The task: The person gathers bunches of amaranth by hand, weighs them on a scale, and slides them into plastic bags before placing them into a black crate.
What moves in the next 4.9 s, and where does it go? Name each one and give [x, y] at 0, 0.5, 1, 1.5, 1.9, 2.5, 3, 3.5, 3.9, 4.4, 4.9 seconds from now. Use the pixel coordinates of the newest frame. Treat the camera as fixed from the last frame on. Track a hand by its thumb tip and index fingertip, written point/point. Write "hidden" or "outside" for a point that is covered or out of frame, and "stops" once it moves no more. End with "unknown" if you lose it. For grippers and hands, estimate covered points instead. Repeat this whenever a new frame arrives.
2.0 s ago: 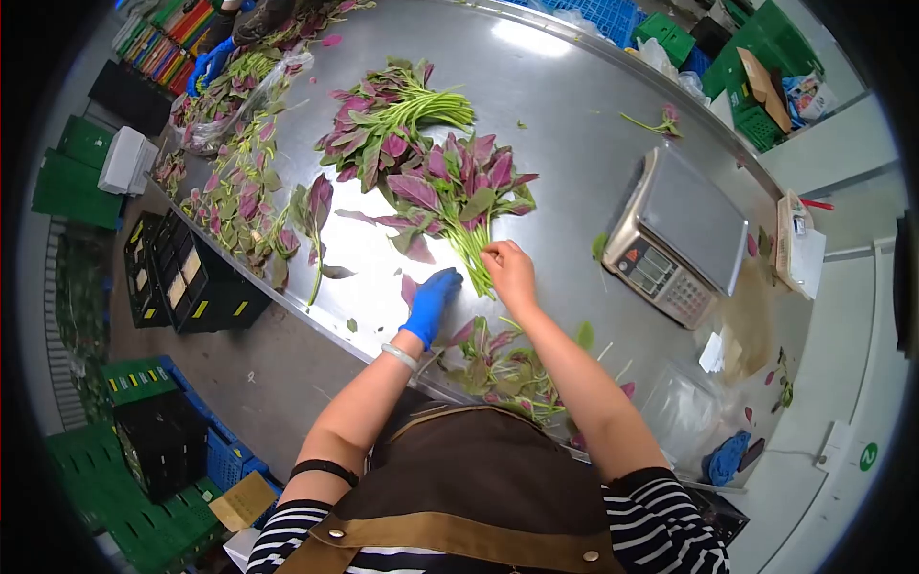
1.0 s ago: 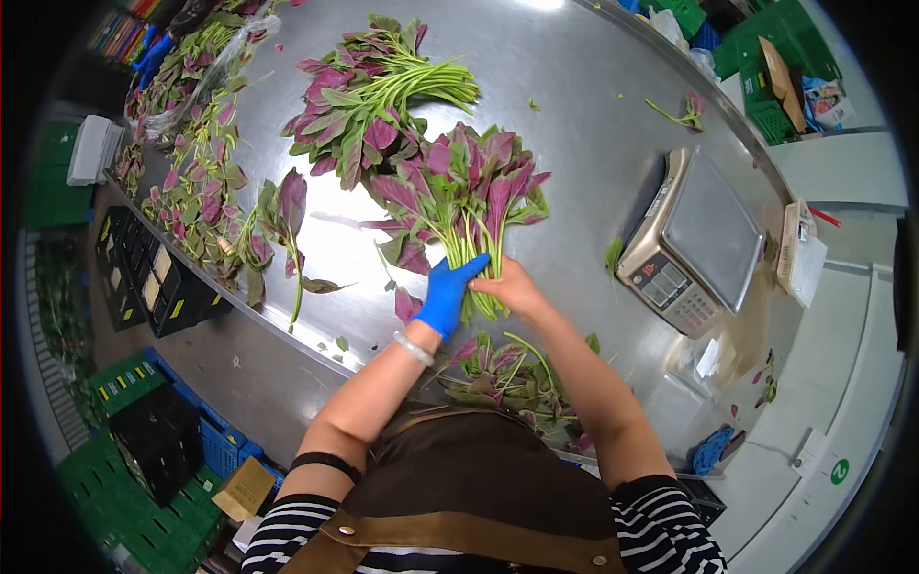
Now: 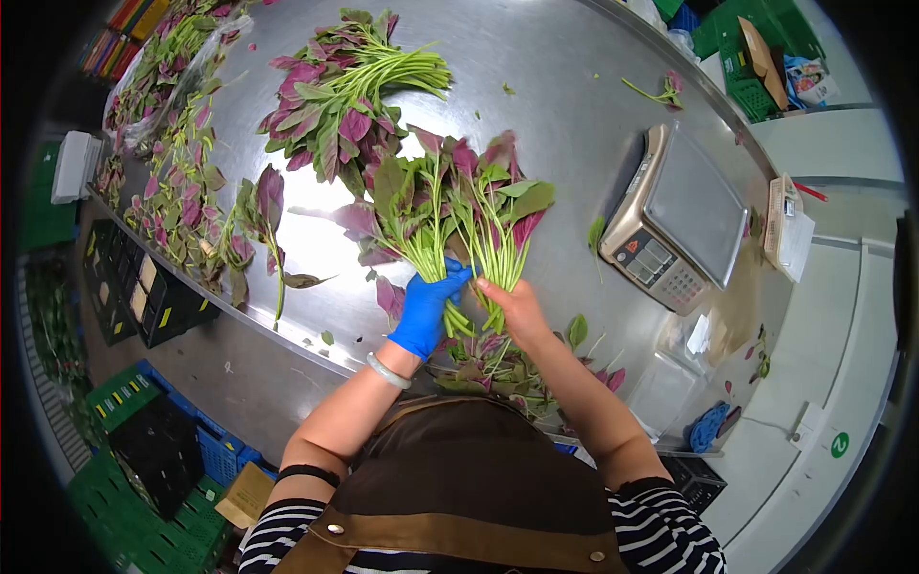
bunch of red-green amaranth: [452, 222] [406, 211] [458, 233] [444, 237] [454, 234] [464, 225] [470, 232] [425, 202] [458, 241] [458, 240] [455, 223]
left hand: [467, 274]/[458, 268] [428, 267]/[438, 252] [468, 284]/[477, 282] [470, 286]/[474, 277] [473, 288]/[477, 276] [490, 274]/[488, 273] [504, 282]/[501, 280] [452, 274]/[442, 264] [462, 285]/[470, 284] [481, 289]/[488, 280] [484, 291]/[487, 271]
right hand: [483, 280]/[479, 279] [555, 260]/[552, 256] [488, 300]/[483, 298] [532, 278]/[518, 281] [488, 275]/[490, 272] [525, 283]/[509, 290] [520, 290]/[509, 310] [598, 262]/[578, 267] [479, 297]/[472, 299] [482, 329]/[493, 342] [535, 342]/[546, 334]

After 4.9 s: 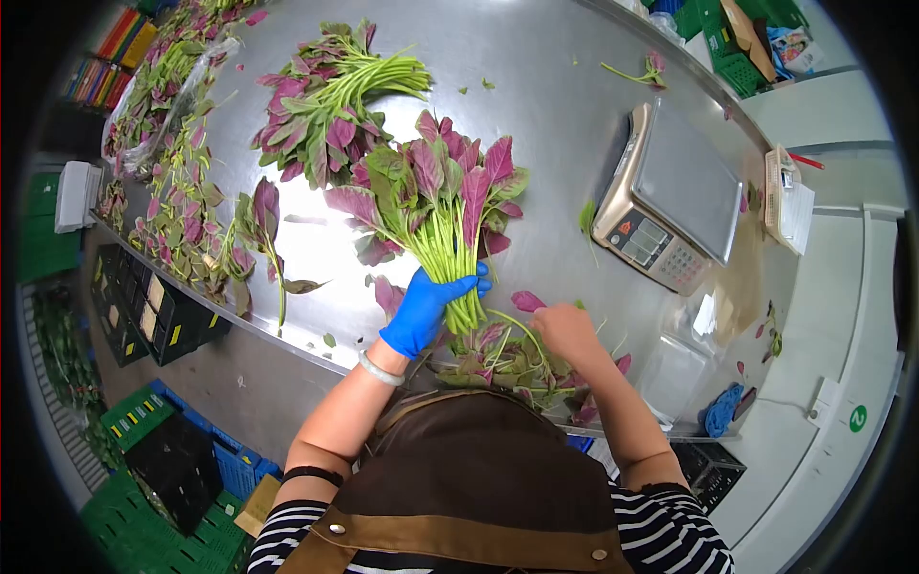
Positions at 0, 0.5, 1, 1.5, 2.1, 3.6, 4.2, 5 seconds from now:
bunch of red-green amaranth: [438, 215] [546, 247] [574, 233] [743, 201] [699, 176] [700, 184] stops
bunch of red-green amaranth: [333, 103] [333, 103] [333, 103] [333, 103] [333, 103] [420, 186] [379, 166] [462, 193]
left hand: [471, 279]/[474, 260] [492, 289]/[509, 246] [521, 317]/[534, 274] [504, 268]/[495, 215] [494, 298]/[503, 278] [455, 211]/[461, 205] [421, 190]/[431, 179] [501, 233]/[514, 231]
right hand: [533, 331]/[543, 322] [523, 296]/[491, 237] [554, 276]/[527, 261] [724, 216]/[710, 218] [701, 211]/[726, 190] [506, 211]/[510, 216] [775, 189]/[754, 189] [497, 257]/[506, 254]

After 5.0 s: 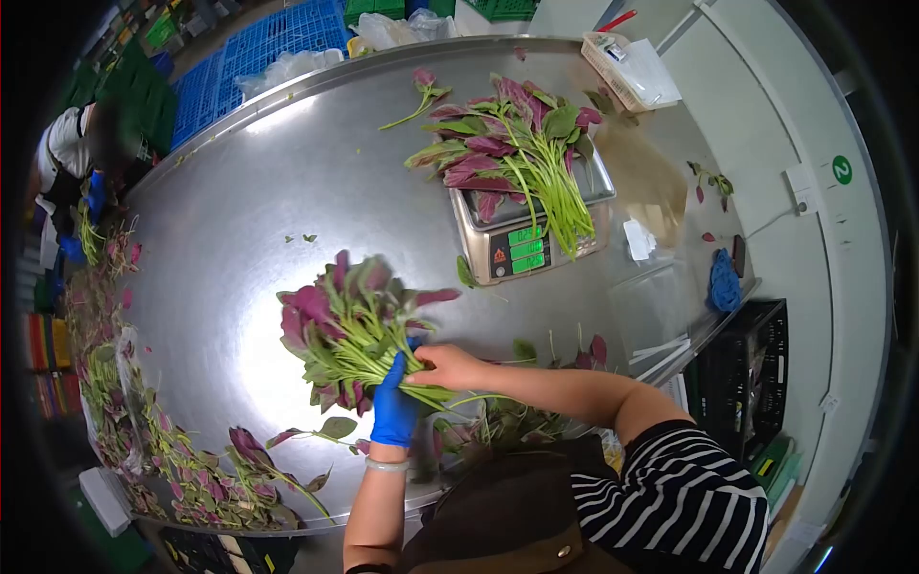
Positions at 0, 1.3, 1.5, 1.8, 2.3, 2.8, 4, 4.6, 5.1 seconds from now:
bunch of red-green amaranth: [359, 337] [335, 353] [340, 351] [355, 341] [301, 310] [362, 334] [373, 303] [377, 320] [446, 315]
translucent tan wrapping sheet: [640, 179] [640, 179] [640, 179] [640, 179] [640, 179] [640, 179] [650, 184] [656, 204] [650, 264]
left hand: [398, 359]/[409, 346] [378, 371]/[380, 361] [391, 367]/[395, 356] [408, 381]/[411, 370] [361, 324]/[360, 313] [424, 343]/[421, 331] [435, 323]/[434, 309] [454, 336]/[445, 315] [510, 351]/[505, 328]
right hand: [410, 380]/[419, 367] [568, 175]/[572, 165] [485, 289]/[483, 274] [443, 383]/[442, 378] [552, 359]/[545, 356] [591, 204]/[592, 197] [641, 212]/[642, 198] [666, 249]/[666, 247] [516, 359]/[510, 352]

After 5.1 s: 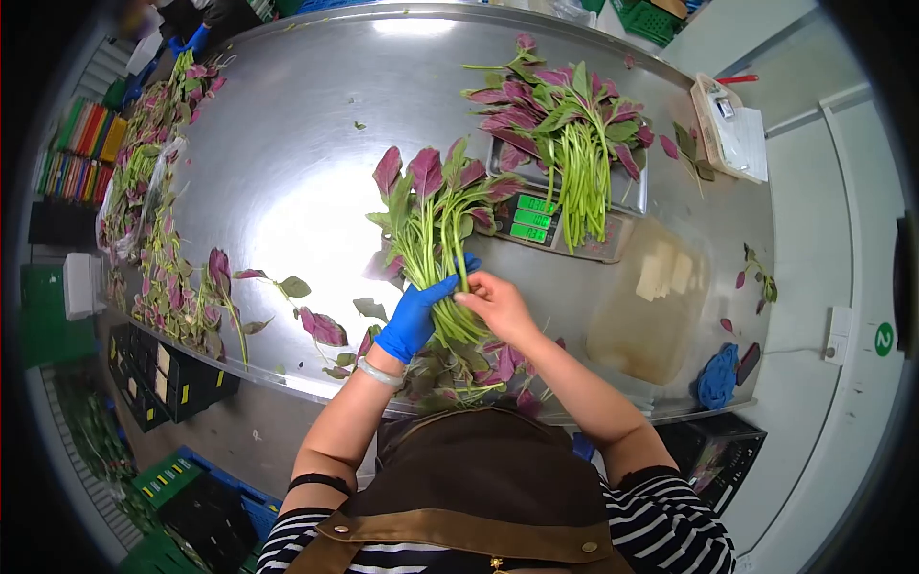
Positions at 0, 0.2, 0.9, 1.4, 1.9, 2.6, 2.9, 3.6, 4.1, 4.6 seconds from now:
bunch of red-green amaranth: [572, 136] [572, 136] [572, 136] [572, 136] [580, 126] [663, 291] [666, 292] [679, 306] [652, 345] [652, 343]
bunch of red-green amaranth: [431, 237] [428, 246] [339, 192] [359, 181] stops
translucent tan wrapping sheet: [649, 304] [649, 304] [649, 304] [649, 304] [649, 304] [649, 304] [649, 304] [668, 336] [639, 339] [638, 341]
left hand: [452, 280]/[463, 263] [450, 277]/[456, 266] [384, 201]/[382, 192] [423, 241]/[419, 223] [558, 128]/[529, 125] [645, 304]/[630, 284] [615, 314]/[609, 294] [642, 320]/[642, 306] [614, 379]/[635, 333] [616, 377]/[641, 362]
right hand: [457, 296]/[458, 288] [474, 291]/[477, 284] [541, 244]/[549, 235] [605, 205]/[611, 195] [576, 159]/[586, 154] [651, 331]/[658, 317] [689, 352]/[690, 345] [701, 353]/[702, 353] [629, 369]/[635, 365] [641, 357]/[638, 319]

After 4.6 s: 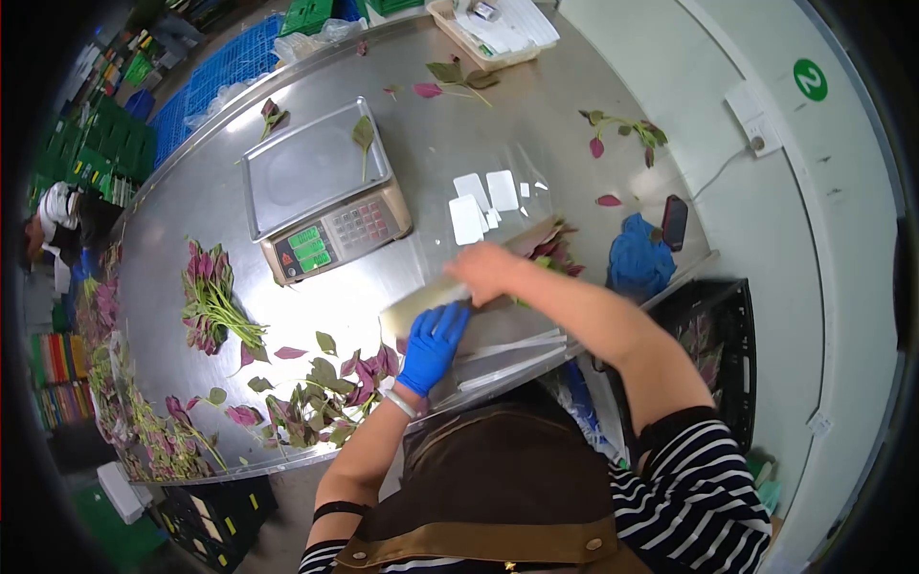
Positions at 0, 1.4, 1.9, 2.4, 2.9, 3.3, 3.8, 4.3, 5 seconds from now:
bunch of red-green amaranth: [488, 280] [563, 347] [515, 329] [495, 341] [488, 348] [511, 374] [502, 405] [492, 435] [499, 351]
translucent tan wrapping sheet: [459, 290] [548, 340] [501, 317] [473, 314] [488, 313] [521, 336] [595, 288] [637, 146] [483, 160]
clear plastic bag: hidden [548, 281] [509, 308] [489, 336] [488, 376] [494, 387] [461, 416] [492, 451] [507, 386]
left hand: [454, 339]/[463, 310] [587, 345]/[594, 324] [508, 392]/[515, 386] [432, 383]/[454, 385] [415, 421]/[422, 428] [441, 448]/[462, 441] [418, 443]/[457, 449] [441, 485]/[450, 481] [455, 458]/[468, 450]
right hand: [480, 302]/[452, 268] [572, 314]/[554, 317] [564, 319]/[545, 313] [573, 348]/[579, 338] [583, 338]/[590, 369] [584, 414]/[594, 406] outside/[677, 565] [711, 382]/[726, 345] [588, 429]/[575, 427]

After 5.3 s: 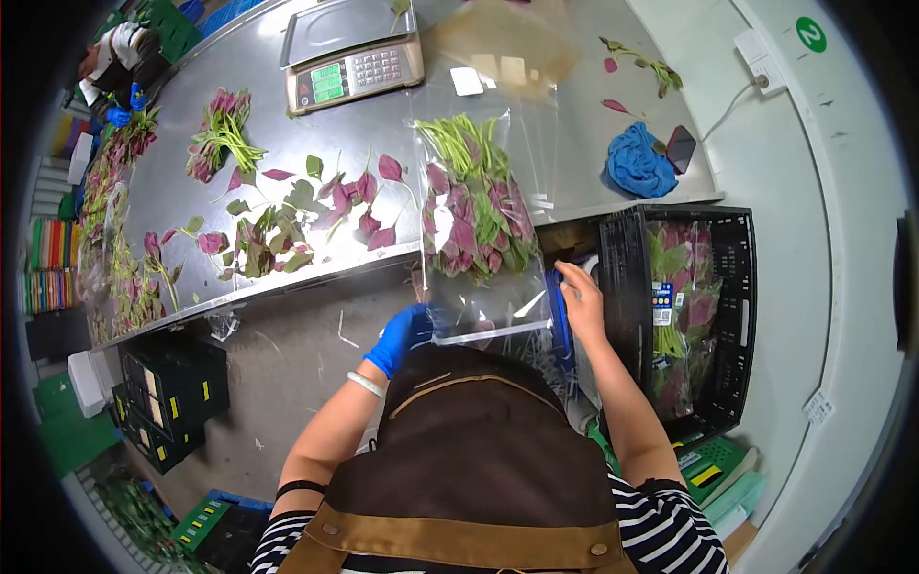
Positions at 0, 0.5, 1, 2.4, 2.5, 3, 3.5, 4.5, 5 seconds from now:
bunch of red-green amaranth: [471, 198] [479, 214] [474, 215] [459, 195] [459, 180] [476, 185] [799, 271] [680, 240] hidden
clear plastic bag: [477, 227] [483, 244] [480, 240] [458, 199] [461, 184] [475, 189] [799, 271] [680, 240] hidden
left hand: [421, 307]/[438, 307] [431, 319]/[445, 311] [428, 322]/[438, 316] [400, 256]/[407, 265] [402, 255]/[409, 260] [400, 217]/[410, 227] [491, 133]/[510, 150] [338, 255]/[352, 254] [202, 241]/[211, 237]
right hand: [558, 286]/[557, 267] [539, 328]/[546, 304] [457, 362]/[458, 356] [508, 255]/[510, 241] [470, 260]/[471, 231] [476, 265]/[475, 230] [773, 306]/[784, 280] [575, 229]/[574, 212] [420, 162]/[429, 142]

